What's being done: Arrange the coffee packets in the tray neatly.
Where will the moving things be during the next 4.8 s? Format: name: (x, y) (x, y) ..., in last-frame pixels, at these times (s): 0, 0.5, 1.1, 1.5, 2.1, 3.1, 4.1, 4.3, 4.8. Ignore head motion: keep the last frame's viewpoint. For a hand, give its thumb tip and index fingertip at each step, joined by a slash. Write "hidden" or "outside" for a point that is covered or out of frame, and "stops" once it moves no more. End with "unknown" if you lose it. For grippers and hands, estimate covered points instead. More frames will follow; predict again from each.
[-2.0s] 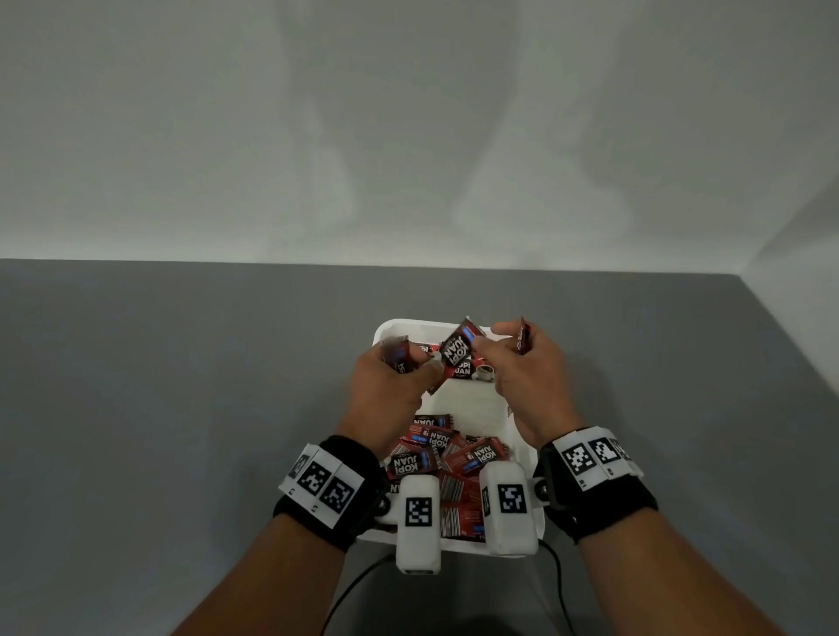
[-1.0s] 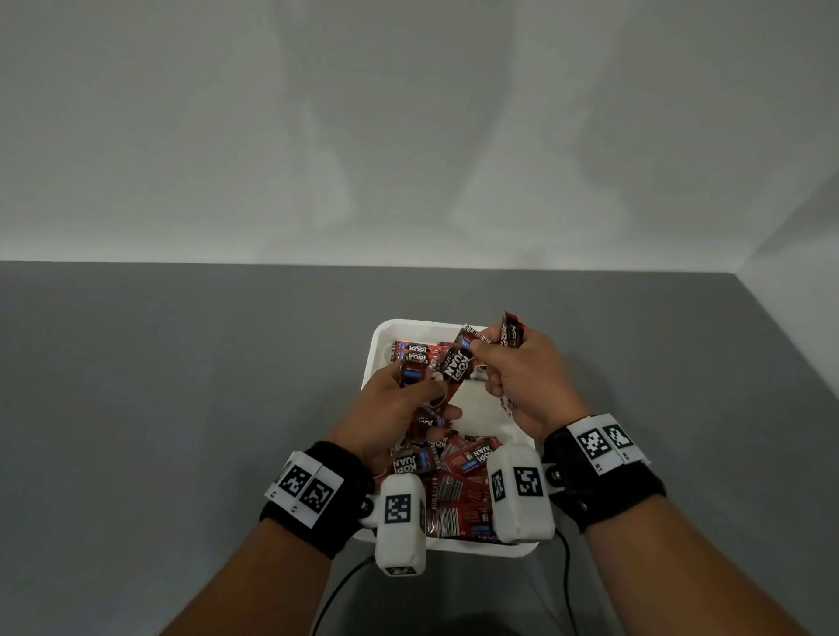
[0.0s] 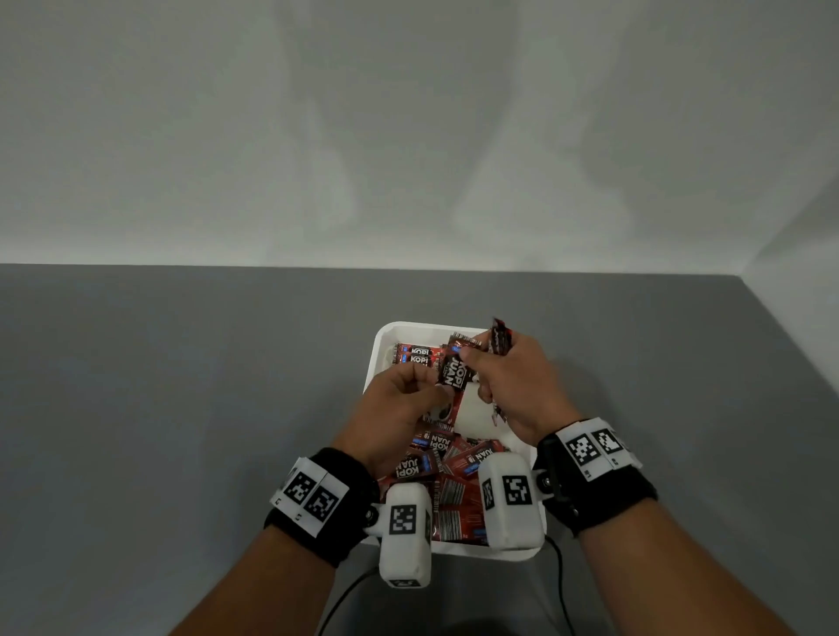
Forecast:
bunch of red coffee packets: (499, 357) (485, 362) (452, 376) (445, 383) (403, 357) (358, 389) (353, 379) (370, 383) (398, 364)
red Kopi Juan coffee packet: hidden hidden hidden hidden (450, 366) (422, 375) stops
left hand: (452, 395)/(448, 389) (472, 393)/(463, 388) (461, 372)/(464, 372) (463, 358)/(475, 359) (437, 347)/(432, 355) (368, 400)/(371, 392) (370, 385)/(372, 384) (374, 369)/(388, 357) (424, 346)/(428, 354)
right hand: (459, 350)/(467, 361) (453, 353)/(450, 363) (430, 457)/(442, 309) (419, 456)/(427, 313) (460, 382)/(458, 358) (434, 369)/(423, 374) (409, 414)/(420, 387) (426, 373)/(426, 368) (451, 358)/(445, 348)

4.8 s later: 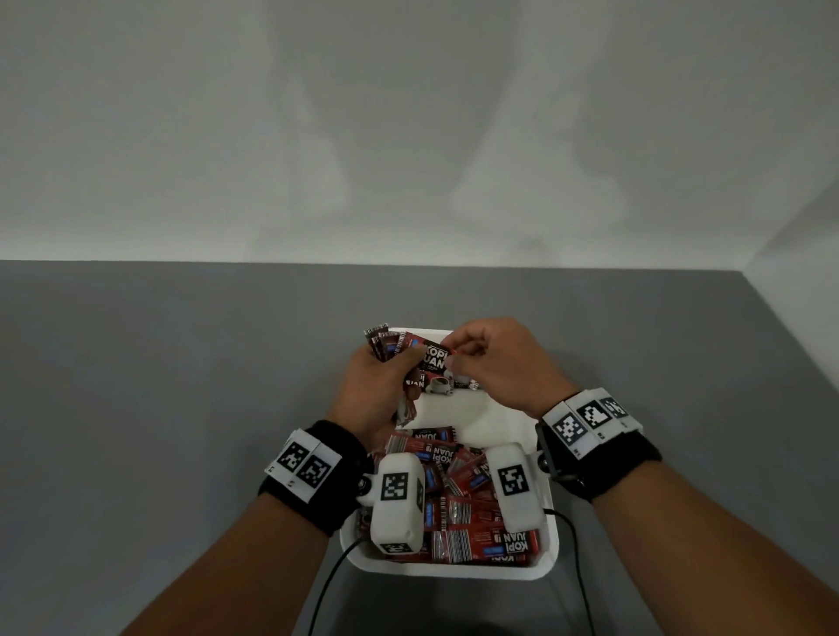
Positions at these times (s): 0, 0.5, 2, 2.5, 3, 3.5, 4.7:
bunch of red coffee packets: (392, 367) (368, 374) (374, 382) (353, 390) (349, 393) (355, 390) (373, 372)
red Kopi Juan coffee packet: (434, 357) (458, 387) (461, 391) hidden hidden hidden hidden
red Kopi Juan coffee packet: hidden hidden (420, 367) (418, 380) stops
left hand: (419, 349)/(424, 358) (399, 367)/(399, 370) (400, 360)/(403, 359) (360, 386)/(375, 363) (361, 393)/(374, 372) (369, 396)/(382, 375) (414, 361)/(411, 363)
right hand: (447, 361)/(441, 351) (475, 371)/(471, 375) (440, 371)/(437, 362) (436, 377)/(430, 379) (432, 376)/(431, 380) (398, 428)/(413, 400) (442, 371)/(439, 366)

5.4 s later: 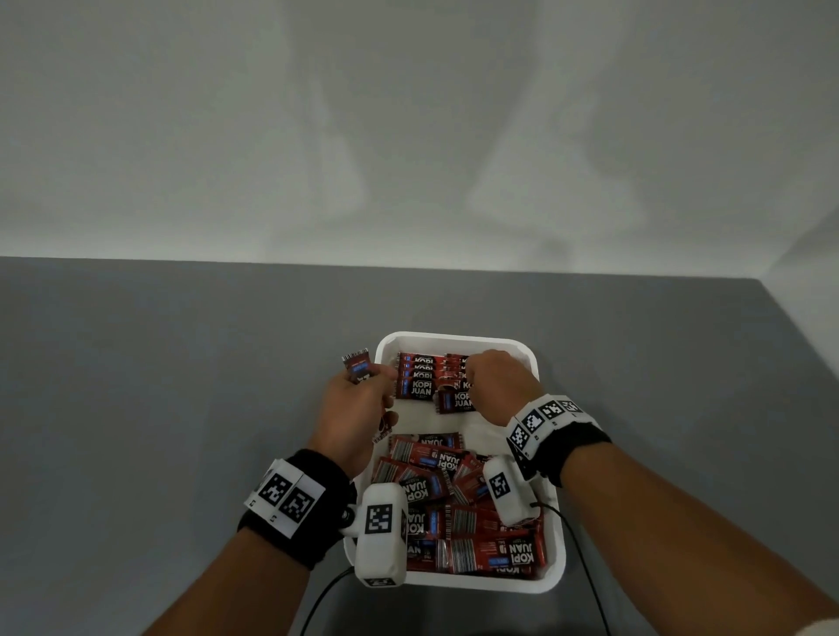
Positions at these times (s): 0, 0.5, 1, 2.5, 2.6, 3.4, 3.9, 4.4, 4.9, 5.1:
bunch of red coffee packets: (368, 386) (382, 388) (404, 388) (430, 403) (434, 404) hidden hidden hidden hidden hidden
left hand: (388, 384)/(394, 377) (396, 397)/(408, 386) (418, 394)/(420, 380) (418, 424)/(441, 421) (429, 441)/(443, 424) (435, 447)/(447, 396) (433, 442)/(438, 417) (429, 455)/(428, 450) (440, 446)/(445, 444) (446, 442)/(439, 440)
right hand: (484, 385)/(476, 389) (451, 435)/(457, 412) (454, 396)/(449, 386) (479, 394)/(468, 404) (489, 417)/(477, 424) (463, 429)/(469, 416) (493, 426)/(477, 412) (489, 482)/(473, 458) (480, 470)/(461, 438) (477, 471)/(467, 456)

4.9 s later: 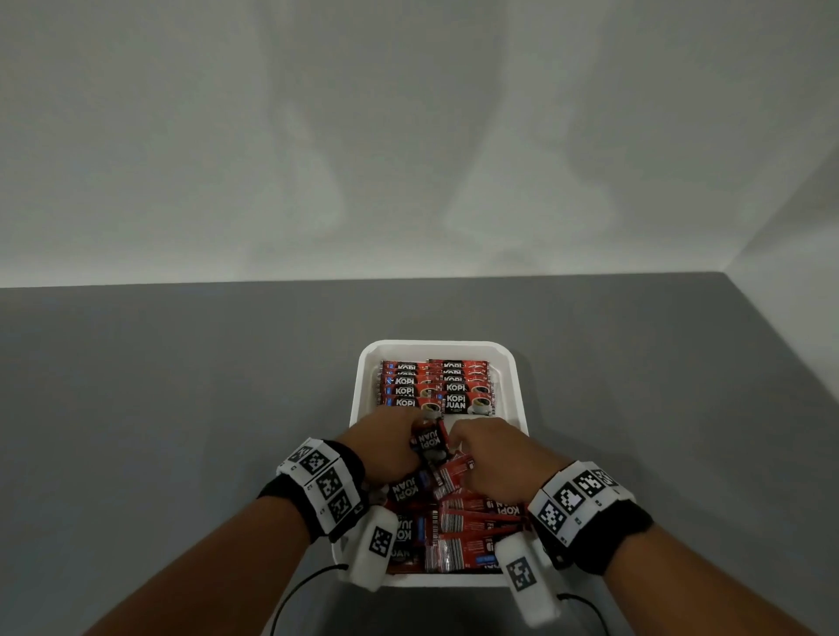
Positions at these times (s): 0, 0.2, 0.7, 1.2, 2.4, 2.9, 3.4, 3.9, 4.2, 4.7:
bunch of red coffee packets: (430, 452) (432, 455) (389, 406) (422, 412) (414, 406) (424, 406) (424, 419) (374, 393) (371, 390) (399, 404)
left hand: (426, 451)/(431, 448) (432, 446)/(424, 444) (391, 413)/(401, 403) (435, 386)/(442, 374) (430, 355)/(446, 364) (445, 398)/(459, 395) (437, 404)/(452, 397) (415, 389)/(408, 377) (426, 382)/(406, 374) (419, 383)/(433, 382)
right hand: (466, 471)/(447, 441) (463, 472)/(453, 459) (474, 429)/(467, 421) (455, 379)/(461, 365) (418, 393)/(412, 388) (425, 473)/(404, 344) (421, 479)/(396, 349) (451, 388)/(456, 366) (448, 398)/(456, 375) (441, 352)/(439, 364)

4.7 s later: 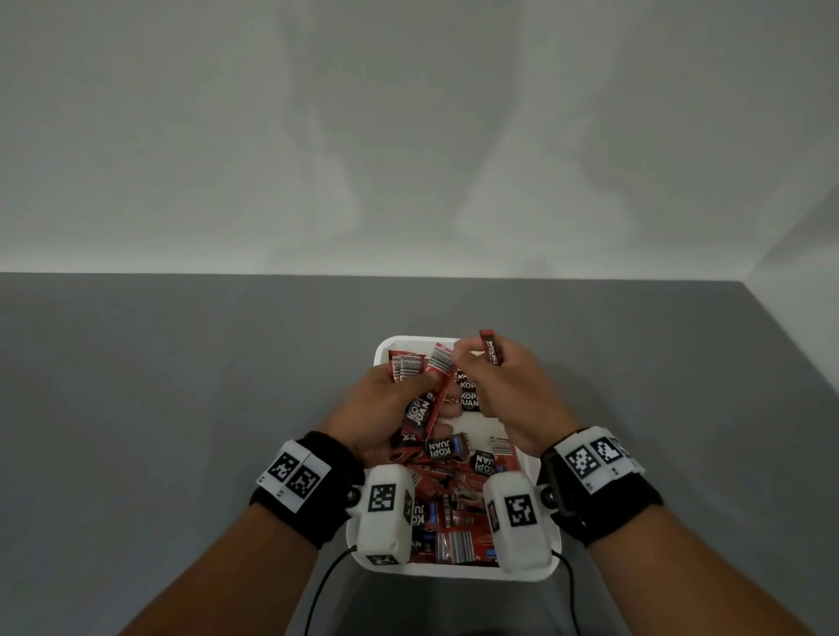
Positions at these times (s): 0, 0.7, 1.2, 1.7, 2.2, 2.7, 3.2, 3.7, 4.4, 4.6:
bunch of red coffee packets: (414, 396) (385, 378) (406, 395) (406, 383) (388, 374) (415, 387) (502, 363) (448, 381) (512, 360) (501, 363)
left hand: (435, 375)/(449, 376) (425, 384)/(422, 373) (421, 385)/(450, 372) (445, 388)/(452, 376) (426, 394)/(418, 379) (434, 367)/(452, 376) (420, 376)/(419, 365) (434, 379)/(450, 377) (425, 389)/(423, 374) (420, 379)/(412, 366)
right hand: (458, 346)/(456, 357) (463, 373)/(480, 352) (456, 364)/(456, 380) (468, 371)/(469, 359) (446, 408)/(469, 380) (458, 347)/(458, 363) (456, 378)/(469, 362) (441, 402)/(442, 388) (469, 371)/(474, 356) (459, 376)/(478, 367)

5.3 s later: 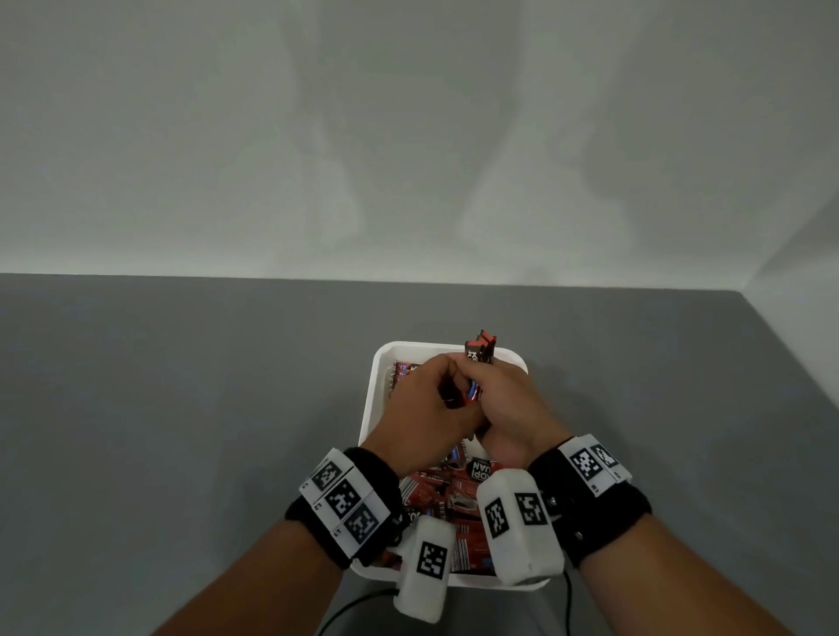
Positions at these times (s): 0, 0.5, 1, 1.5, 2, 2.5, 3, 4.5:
bunch of red coffee packets: (477, 374) (458, 389) (438, 396) (415, 376) (425, 410) hidden hidden hidden
red Kopi Juan coffee packet: hidden hidden hidden (453, 370) (461, 418) (464, 423) (470, 411) (470, 411)
left hand: (479, 406)/(466, 398) (470, 372)/(472, 371) (461, 380)/(475, 365) (440, 362)/(438, 358) (420, 423)/(427, 423) (425, 458)/(432, 425) (427, 457)/(435, 408) (442, 438)/(443, 434)
right hand: (455, 359)/(444, 376) (438, 463)/(449, 318) (432, 457)/(449, 319) (459, 385)/(461, 360) (476, 407)/(469, 412) (484, 414)/(479, 424) (460, 448)/(464, 427) (456, 448)/(460, 419)

